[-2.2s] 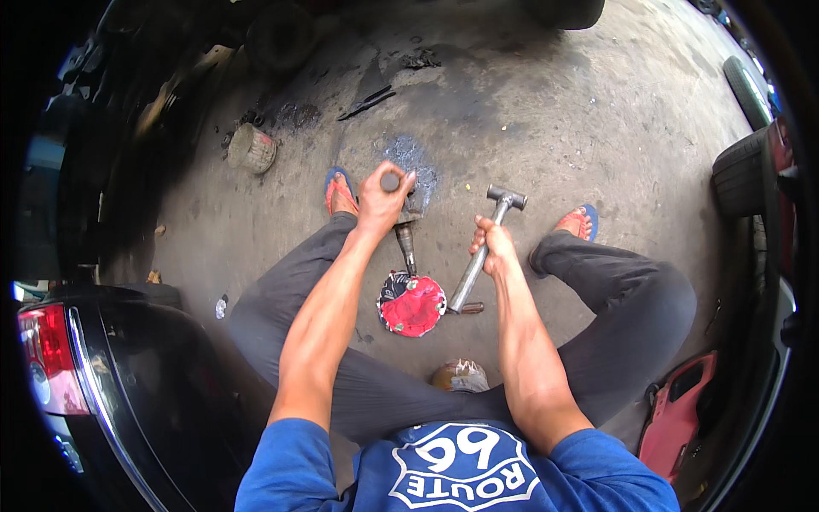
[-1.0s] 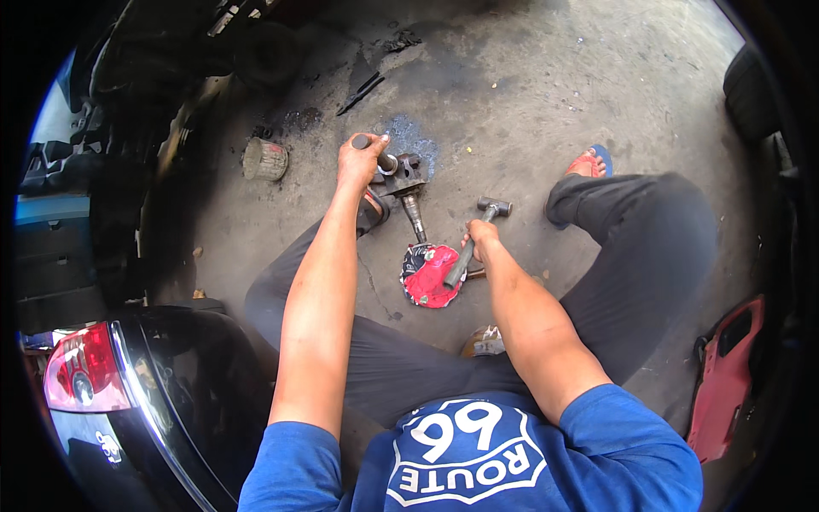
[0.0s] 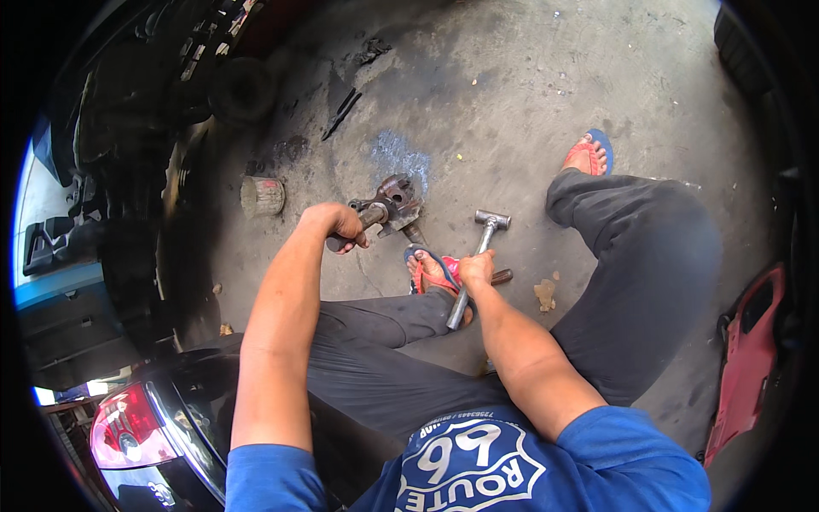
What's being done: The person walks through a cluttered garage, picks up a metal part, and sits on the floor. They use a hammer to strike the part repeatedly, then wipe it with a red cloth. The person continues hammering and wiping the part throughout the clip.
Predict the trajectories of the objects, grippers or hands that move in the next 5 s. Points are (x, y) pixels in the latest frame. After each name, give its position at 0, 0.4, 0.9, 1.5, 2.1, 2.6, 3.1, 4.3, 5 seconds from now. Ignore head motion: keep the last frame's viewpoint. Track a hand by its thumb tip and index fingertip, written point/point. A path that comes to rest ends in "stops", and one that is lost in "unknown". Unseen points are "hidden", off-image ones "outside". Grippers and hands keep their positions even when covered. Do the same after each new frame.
steel hammer with metal handle: (479, 260) (473, 255) (494, 263) (515, 263) (509, 267) (504, 267) (501, 267) (493, 245) (434, 214)
thick cylindrical steel pin: (354, 228) (385, 286) (327, 242) (329, 251) (351, 232) (347, 224) (355, 227) (360, 218) (371, 212)
left hand: (368, 249)/(356, 251) (388, 308)/(378, 292) (336, 251)/(324, 249) (331, 263)/(324, 259) (347, 249)/(344, 239) (340, 237)/(338, 233) (348, 239)/(346, 237) (379, 230)/(369, 209) (375, 192)/(377, 204)
right hand: (467, 257)/(484, 256) (462, 250)/(478, 251) (482, 262)/(498, 261) (503, 264)/(517, 262) (499, 267)/(514, 264) (495, 268)/(510, 264) (491, 266)/(505, 264) (477, 234)/(481, 238) (429, 240)/(446, 234)

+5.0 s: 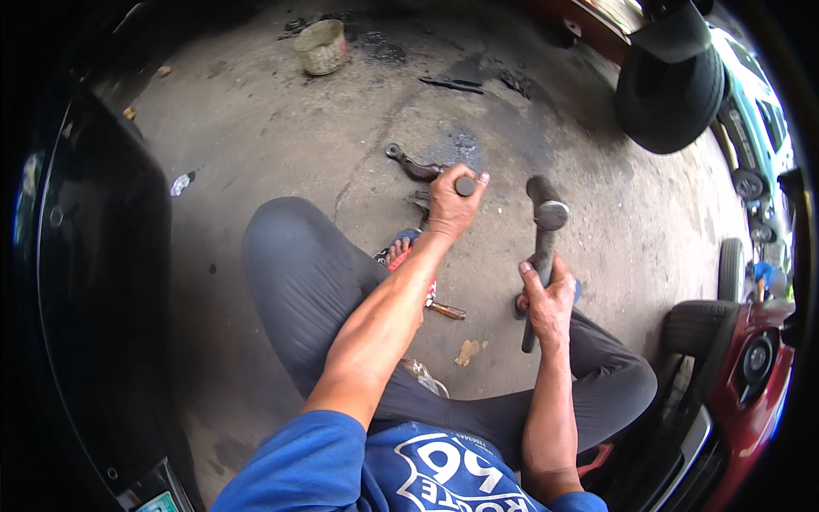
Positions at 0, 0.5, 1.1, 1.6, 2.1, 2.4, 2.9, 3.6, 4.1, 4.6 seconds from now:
steel hammer with metal handle: (543, 253) (528, 250) (538, 257) (525, 266) (504, 264) (508, 267) (495, 269) (502, 277) (494, 285) (482, 288)
thick cylindrical steel pin: (462, 187) (448, 196) (488, 254) (434, 225) (447, 214) (459, 211) (460, 223) (458, 232) (461, 220) (457, 220)
left hand: (489, 182)/(474, 189) (475, 185)/(461, 193) (514, 234)/(497, 239) (426, 176)/(433, 190) (447, 162)/(448, 182) (459, 159)/(457, 179) (465, 182)/(461, 194) (447, 209)/(463, 220) (444, 201)/(465, 209) (447, 200)/(463, 211)
right hand: (521, 264)/(528, 270) (512, 249)/(513, 256) (531, 244)/(529, 255) (513, 249)/(513, 257) (485, 261)/(487, 257) (487, 263)/(493, 257) (474, 277)/(484, 260) (492, 256)/(489, 269) (476, 273)/(483, 281) (463, 282)/(474, 288)

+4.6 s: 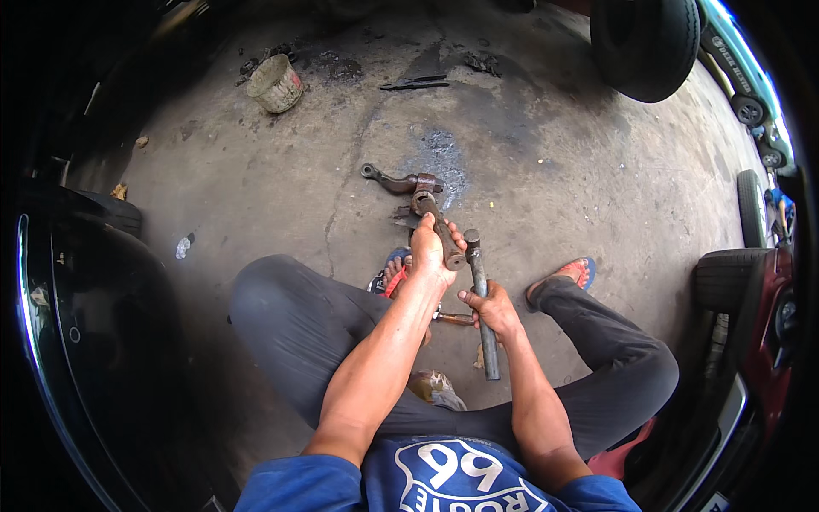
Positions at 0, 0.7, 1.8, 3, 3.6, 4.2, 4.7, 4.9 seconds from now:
steel hammer with metal handle: (481, 294) (482, 304) (487, 301) (492, 281) (492, 284) (495, 281) (501, 279) (689, 382)
thick cylindrical steel pin: (440, 232) (446, 227) (449, 209) (415, 190) (425, 195) (439, 193) stops
left hand: (426, 214)/(445, 221) (425, 207)/(444, 211) (483, 201)/(472, 194) (435, 177)/(430, 170) (441, 215)/(445, 193) (440, 216)/(455, 200) (442, 211)/(449, 206) (445, 209)/(453, 201)
right hand: (459, 294)/(474, 295) (458, 300)/(473, 300) (467, 293)/(478, 295) (476, 271)/(484, 276) (475, 275)/(483, 279) (477, 276)/(485, 278) (499, 258)/(506, 264) unknown

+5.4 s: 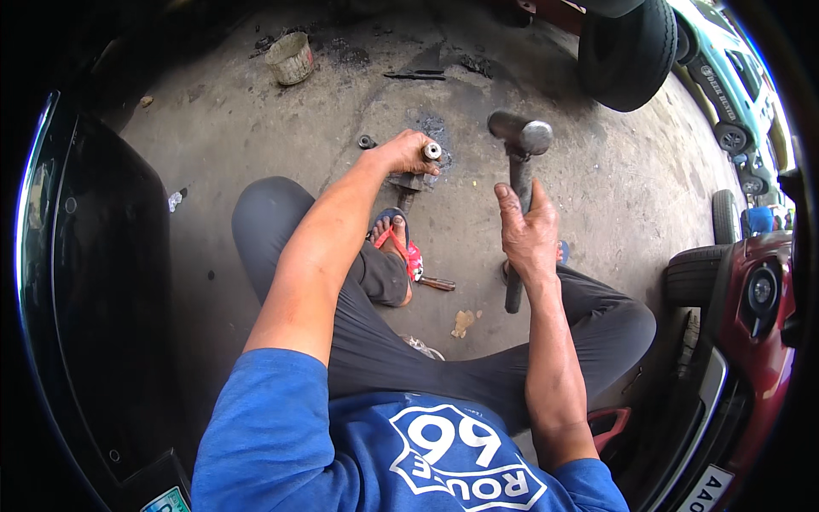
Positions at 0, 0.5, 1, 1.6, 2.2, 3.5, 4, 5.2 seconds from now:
steel hammer with metal handle: (520, 198) (475, 198) (722, 124) (525, 224) (502, 237) (487, 227) (478, 207) (502, 213)
thick cylindrical steel pin: (427, 154) (427, 153) (429, 151) (413, 139) (433, 140) (428, 153) stops
left hand: (433, 174)/(435, 158) (432, 170)/(433, 162) (435, 163)/(433, 157) (418, 148)/(410, 143) (422, 148)/(412, 144) (430, 166)/(429, 159) (434, 170)/(434, 162) (443, 169)/(438, 156)
right hand: (502, 200)/(514, 208) (458, 200)/(474, 204) (616, 82)/(623, 85) (511, 204)/(517, 218) (493, 217)/(495, 233) (466, 215)/(480, 231) (481, 186)/(494, 190) (495, 200)/(499, 217)

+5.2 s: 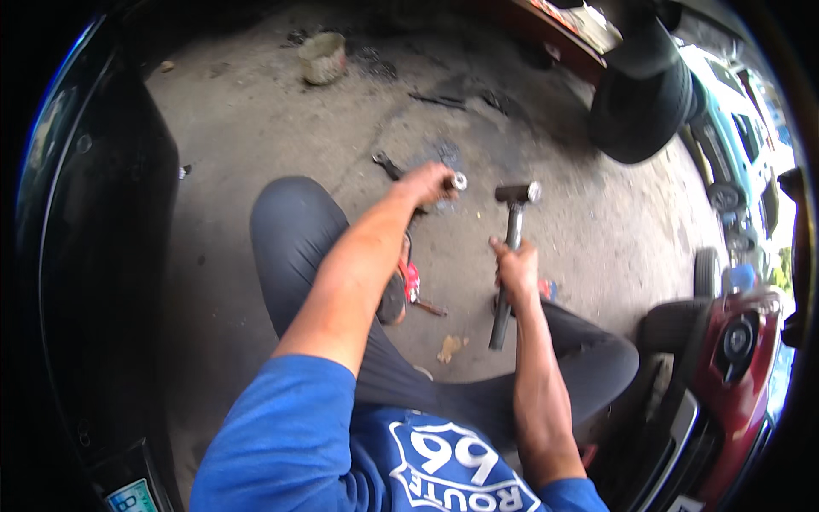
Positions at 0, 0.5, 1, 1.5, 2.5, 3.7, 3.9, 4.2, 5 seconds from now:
steel hammer with metal handle: (512, 250) (498, 248) (527, 291) (563, 242) (629, 244) (499, 291) (500, 289) (485, 303) (478, 282)
thick cylindrical steel pin: (450, 183) (451, 180) (457, 186) (468, 189) (468, 189) (448, 195) (405, 170) (400, 150) (404, 176)
left hand: (458, 198)/(455, 185) (454, 199)/(448, 186) (439, 193)/(437, 184) (407, 141)/(421, 102) (445, 98)/(424, 78) (420, 208)/(396, 191) (382, 194)/(361, 181) (379, 166)/(362, 155) (391, 187)/(379, 176)
right hand: (508, 237)/(508, 253) (486, 227)/(497, 236) (479, 276)/(479, 286) (483, 215)/(479, 231) (524, 197)/(525, 210) (451, 276)/(447, 279) (456, 280)/(452, 283) (450, 306)/(449, 309) (472, 250)/(467, 271)

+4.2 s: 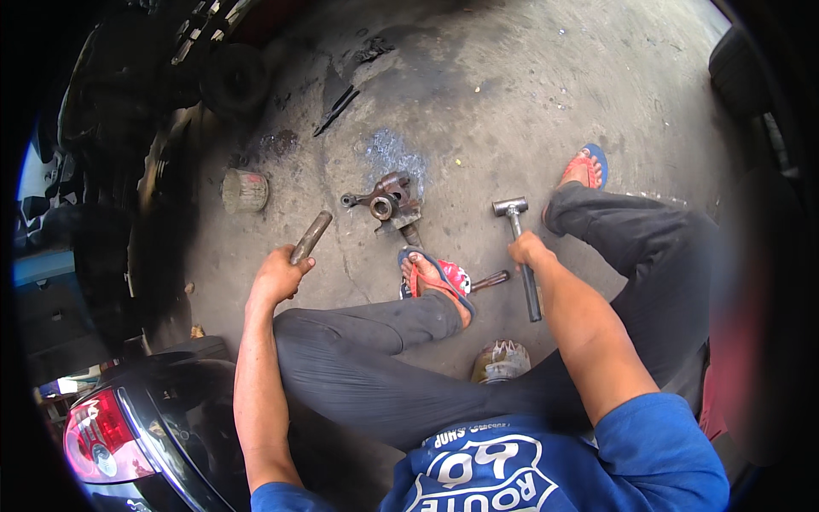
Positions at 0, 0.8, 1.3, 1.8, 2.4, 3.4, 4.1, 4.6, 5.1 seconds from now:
steel hammer with metal handle: (521, 250) (470, 268) (460, 274) (516, 249) (518, 251) (294, 417) (254, 394) (543, 293) (644, 159)
thick cylindrical steel pin: (305, 246) (330, 253) (325, 247) (356, 229) (372, 211) (388, 198) (392, 193) (368, 214) (342, 219)
left hand: (312, 264)/(300, 265) (332, 270)/(323, 266) (332, 268)/(321, 262) (358, 245)/(345, 238) (378, 224)/(362, 217) (398, 201)/(388, 193) (403, 196)/(390, 189) (388, 210)/(366, 212) (335, 244)/(319, 244)
right hand: (514, 255)/(518, 256) (479, 199)/(495, 218) (411, 166)/(416, 189) (523, 257)/(543, 250) (515, 259)/(531, 249) (404, 278)/(429, 254) (419, 209)/(466, 199) (500, 171)/(533, 187) (535, 150)/(545, 160)

